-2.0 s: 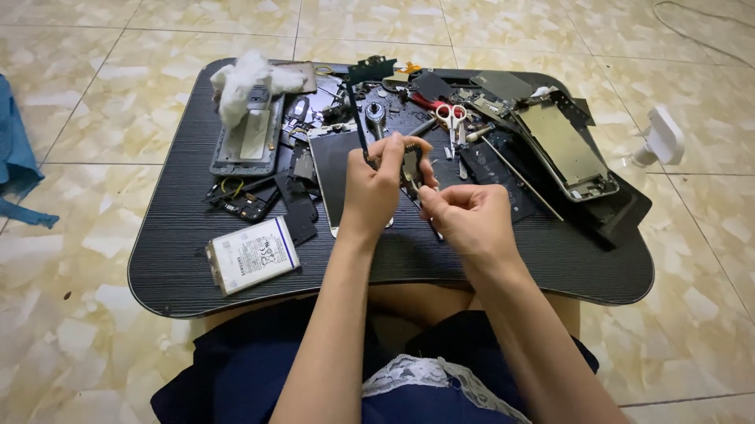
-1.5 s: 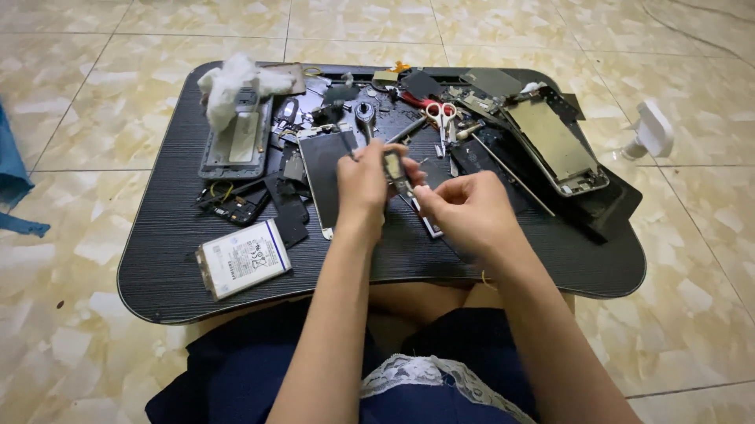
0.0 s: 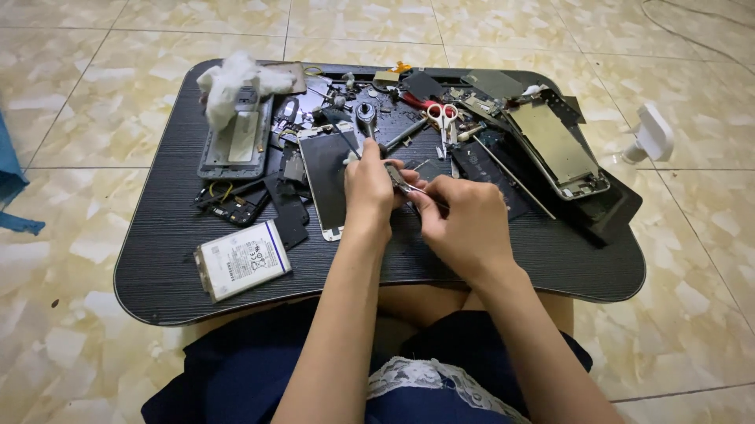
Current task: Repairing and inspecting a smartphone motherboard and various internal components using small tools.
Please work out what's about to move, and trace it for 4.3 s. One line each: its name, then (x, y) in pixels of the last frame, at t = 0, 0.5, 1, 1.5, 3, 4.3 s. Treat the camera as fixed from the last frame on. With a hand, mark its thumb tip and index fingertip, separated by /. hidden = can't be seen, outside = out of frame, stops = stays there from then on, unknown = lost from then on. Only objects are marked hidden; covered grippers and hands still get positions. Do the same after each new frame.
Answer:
smartphone motherboard: (393, 175) (395, 175) (382, 156) (386, 178) stops
metal tweezers: (422, 193) (415, 191) (416, 203) (434, 184) (411, 193) (405, 196)
left hand: (367, 140)/(401, 165) (368, 142)/(401, 167) (384, 134)/(417, 167) (363, 145)/(396, 172) (340, 132)/(388, 159) (338, 138)/(390, 169)
right hand: (417, 198)/(423, 201) (414, 190)/(424, 199) (424, 189)/(437, 211) (401, 193)/(416, 187) (405, 198)/(408, 197) (413, 195)/(419, 206)

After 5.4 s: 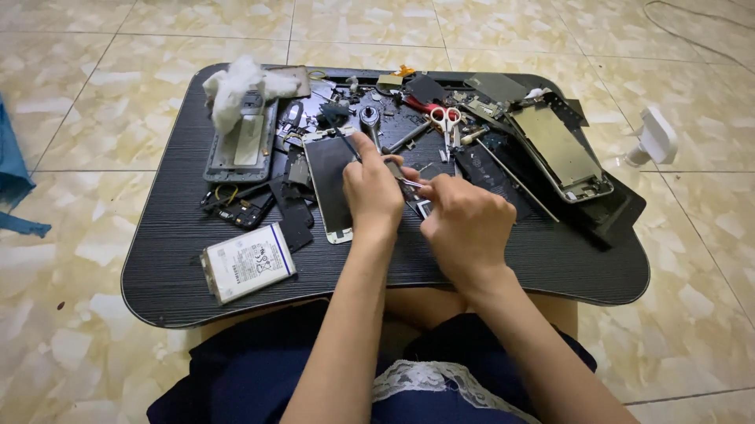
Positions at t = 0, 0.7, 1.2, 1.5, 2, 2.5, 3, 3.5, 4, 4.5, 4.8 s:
smartphone motherboard: (390, 168) (398, 178) (386, 137) stops
metal tweezers: (415, 185) (461, 177) (467, 184) (456, 190) (471, 194) (469, 189) (470, 194) (471, 192) (469, 192) (466, 198) (458, 199)
small gold metal shield plate: (394, 170) (439, 158) (446, 163) (439, 176) (437, 183) (440, 197) (443, 200) (446, 199) (444, 200) (445, 205) (443, 206)
left hand: (355, 134)/(404, 164) (366, 146)/(405, 170) (399, 142)/(371, 129) (441, 163)/(435, 162) (435, 172)/(434, 169) (435, 189)/(435, 184) (438, 194)/(439, 188) (440, 196)/(441, 189) (441, 196)/(444, 188) (439, 199)/(441, 195) (440, 200)/(440, 197)
right hand: (438, 187)/(435, 201) (470, 184)/(460, 191) (478, 183)/(467, 201) (465, 195)/(457, 209) (454, 199)/(456, 203) (448, 202)/(451, 199) (456, 202)/(454, 200) (456, 203)/(457, 198) (451, 197)/(452, 187) (457, 200)/(453, 198) (459, 203)/(451, 203)

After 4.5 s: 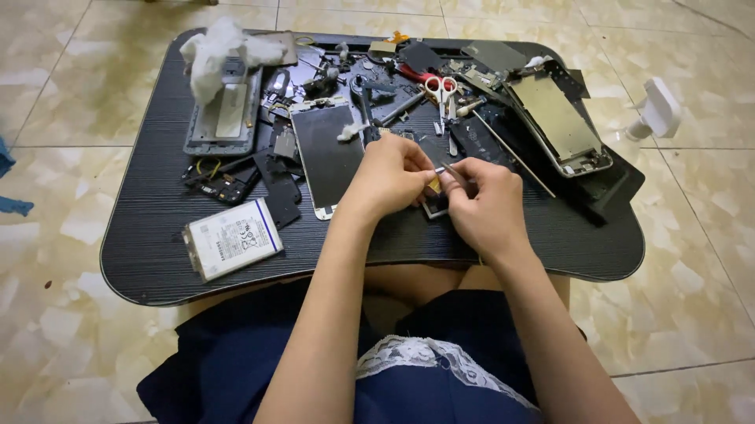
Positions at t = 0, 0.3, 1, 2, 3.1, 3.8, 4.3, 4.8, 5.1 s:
metal tweezers: (457, 177) (448, 177) (453, 172) (445, 172) (451, 167) (501, 153) (475, 150) (445, 168) (442, 168)
small gold metal shield plate: (434, 184) (432, 185) (434, 181) (429, 174) (437, 166) (426, 149) (434, 160) (421, 150) (425, 151)
left hand: (428, 178)/(430, 173) (429, 179)/(430, 176) (427, 174)/(431, 166) (425, 169)/(427, 163) (434, 155)/(429, 162) (409, 143)/(409, 150) (418, 150)/(418, 158) (405, 141)/(407, 144) (406, 142)/(408, 146)
right hand: (447, 178)/(443, 177) (448, 182)/(441, 182) (446, 172)/(442, 180) (434, 171)/(435, 180) (437, 174)/(437, 170) (475, 163)/(485, 145) (455, 152)/(449, 163) (449, 171)/(446, 187) (448, 170)/(445, 186)

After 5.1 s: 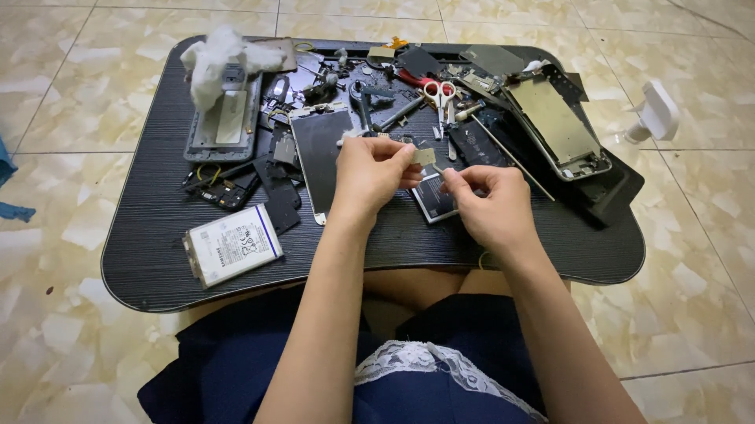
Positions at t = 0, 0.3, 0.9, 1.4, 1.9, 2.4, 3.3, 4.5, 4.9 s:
metal tweezers: (442, 172) (447, 172) (456, 168) (456, 172) (448, 175) (451, 176) (449, 173) (470, 174) (466, 171)
small gold metal shield plate: (425, 155) (428, 158) (434, 155) (437, 161) (432, 164) (436, 164) (440, 163) stops
left hand: (406, 147)/(408, 151) (410, 149)/(411, 153) (415, 146)/(418, 153) (429, 146)/(423, 153) (425, 152)/(428, 168) (429, 150)/(432, 169) (435, 155)/(436, 157) (433, 173)/(430, 174) (430, 169)/(430, 171)
right hand: (448, 175)/(445, 190) (454, 174)/(446, 190) (466, 171)/(455, 184) (467, 173)/(456, 185) (457, 178)/(449, 188) (461, 177)/(454, 187) (459, 168)/(450, 178) (442, 178)/(440, 179) (442, 172)/(441, 177)

